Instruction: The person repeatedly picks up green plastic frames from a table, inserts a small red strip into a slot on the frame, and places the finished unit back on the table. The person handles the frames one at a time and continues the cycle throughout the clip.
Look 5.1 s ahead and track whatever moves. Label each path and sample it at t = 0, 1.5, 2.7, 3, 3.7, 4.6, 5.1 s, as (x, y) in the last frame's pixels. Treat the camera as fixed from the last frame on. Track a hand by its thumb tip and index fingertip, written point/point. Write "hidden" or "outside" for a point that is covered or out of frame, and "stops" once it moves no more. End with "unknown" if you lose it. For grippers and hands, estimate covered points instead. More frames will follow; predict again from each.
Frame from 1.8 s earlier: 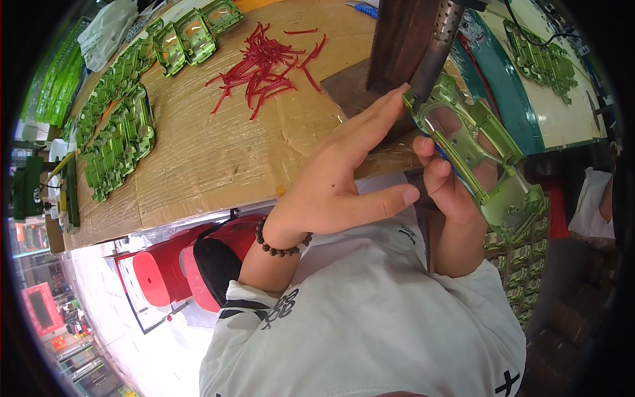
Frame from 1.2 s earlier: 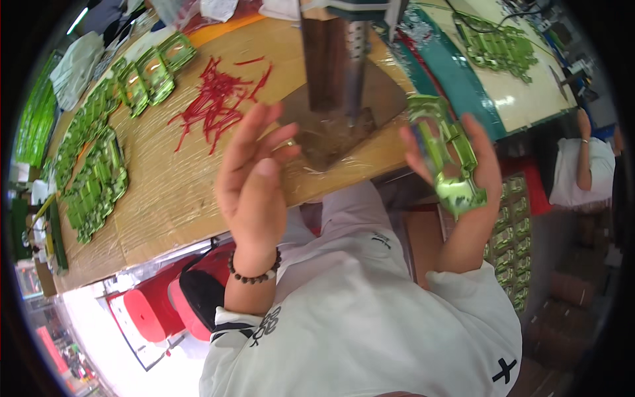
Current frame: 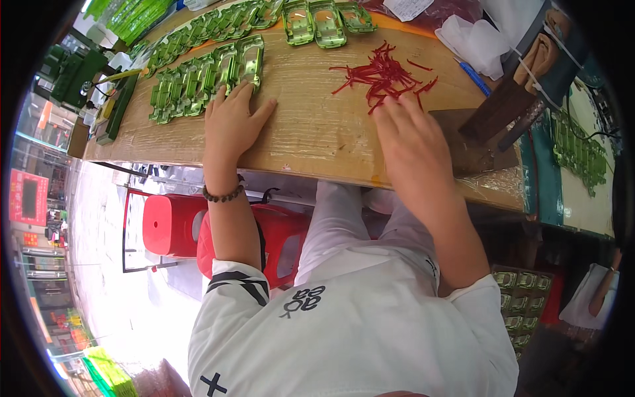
green toy car shell: (252, 64) (369, 212) (371, 251) (372, 252) (376, 240) (382, 243) (374, 236)
left hand: (270, 102)/(249, 84) (358, 255)/(367, 178) (324, 215)/(396, 237) (337, 219)/(404, 248) (346, 212)/(403, 244) (355, 262)/(400, 225) (339, 251)/(393, 225)
right hand: (397, 132)/(386, 106) (410, 184)/(412, 171) (419, 277)/(428, 249) (424, 276)/(429, 251) (414, 259)/(418, 250) (447, 232)/(447, 213) (429, 230)/(446, 210)

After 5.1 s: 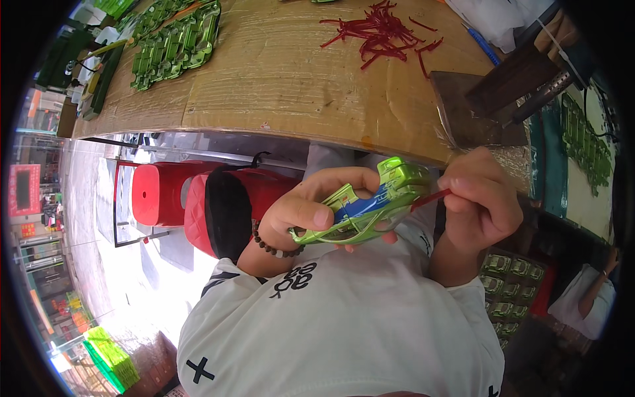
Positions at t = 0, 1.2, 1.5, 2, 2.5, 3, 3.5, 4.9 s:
green toy car shell: (363, 206) (376, 210) (380, 198) (379, 191) (379, 192) (379, 188) (375, 186) (496, 194)
thin red plastic strip: (430, 198) (428, 198) (422, 191) (427, 182) hidden hidden hidden hidden
left hand: (320, 222)/(387, 194) (348, 236)/(393, 181) (363, 237)/(383, 167) (372, 246)/(375, 156) (368, 249)/(373, 153) (369, 246)/(371, 151) (365, 244)/(370, 149) (448, 165)/(439, 111)
right hand: (430, 204)/(453, 181) (432, 191)/(439, 179) (423, 190)/(434, 172) (401, 212)/(434, 170) (373, 224)/(435, 167) (392, 217)/(427, 172) (375, 215)/(424, 169) (504, 167)/(484, 143)

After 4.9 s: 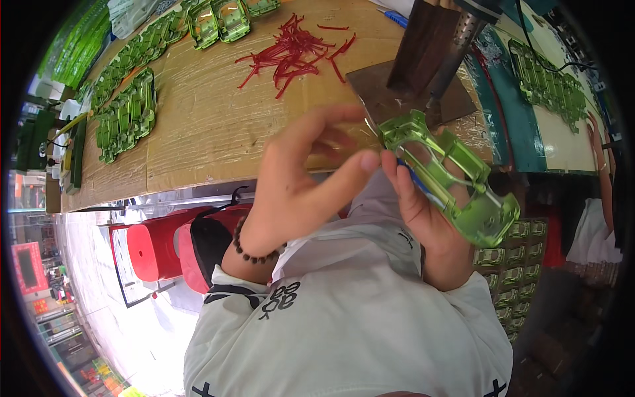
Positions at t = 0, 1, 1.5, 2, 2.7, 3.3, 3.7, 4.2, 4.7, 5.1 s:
green toy car shell: (449, 177) (473, 151) (477, 149) (462, 168) (475, 158) (480, 155) (478, 158) (517, 91) (510, 74) (532, 73)
left hand: (372, 169)/(354, 114) (380, 178)/(403, 109) (387, 185)/(408, 111) (399, 169)/(402, 103) (405, 176)/(411, 101) (409, 178)/(417, 98) (405, 161)/(408, 97) (354, 122)/(365, 92) (349, 121)/(361, 96) (355, 121)/(368, 98)
right hand: (452, 144)/(418, 128) (453, 112)/(421, 99) (454, 109)/(425, 99) (466, 113)/(429, 107) (490, 114)/(461, 92) (492, 117)/(460, 94) (489, 119)/(458, 95) (524, 68)/(515, 66) (509, 60)/(519, 60) (531, 68)/(540, 70)

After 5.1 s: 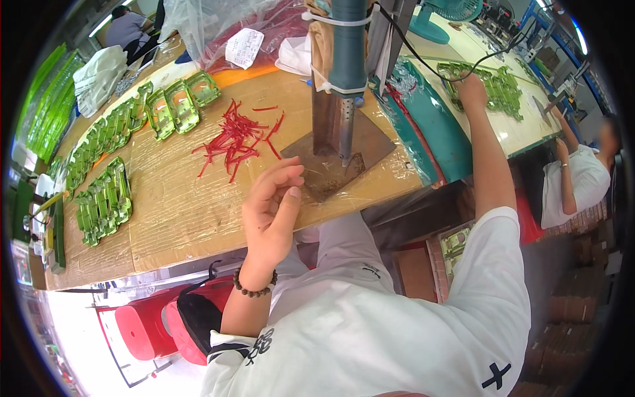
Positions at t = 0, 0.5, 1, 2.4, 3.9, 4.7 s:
green toy car shell: (119, 191) (119, 191) (132, 188) (181, 201) (222, 261) (251, 250)
green toy car shell: (107, 199) (107, 199) (114, 196) (130, 202) stops
left hand: (294, 191)/(300, 170) (147, 194)/(127, 183) (148, 204)/(123, 183) (207, 219)/(199, 225) (243, 287)/(243, 282) (272, 283)/(262, 279)
right hand: (452, 79)/(461, 77) (370, 290)/(360, 270) (252, 179)/(240, 171) (253, 192)/(244, 185) (254, 219)/(233, 224) (264, 238)/(262, 214)

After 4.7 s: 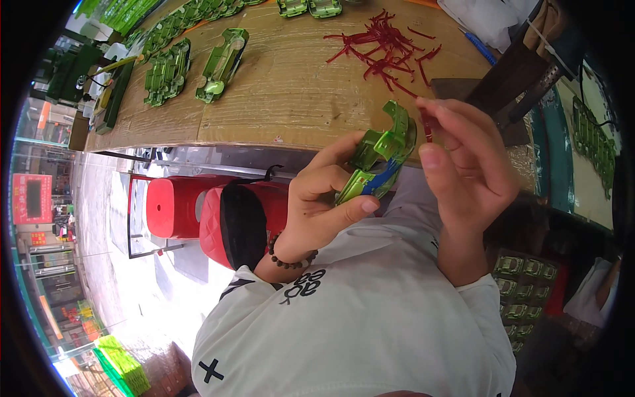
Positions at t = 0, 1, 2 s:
green toy car shell: (378, 159) (485, 208) (520, 181)
left hand: (376, 207)/(363, 199) (414, 173)/(416, 153) (460, 152)/(478, 118)
right hand: (411, 151)/(430, 122) (497, 172)/(465, 148) (513, 150)/(494, 128)

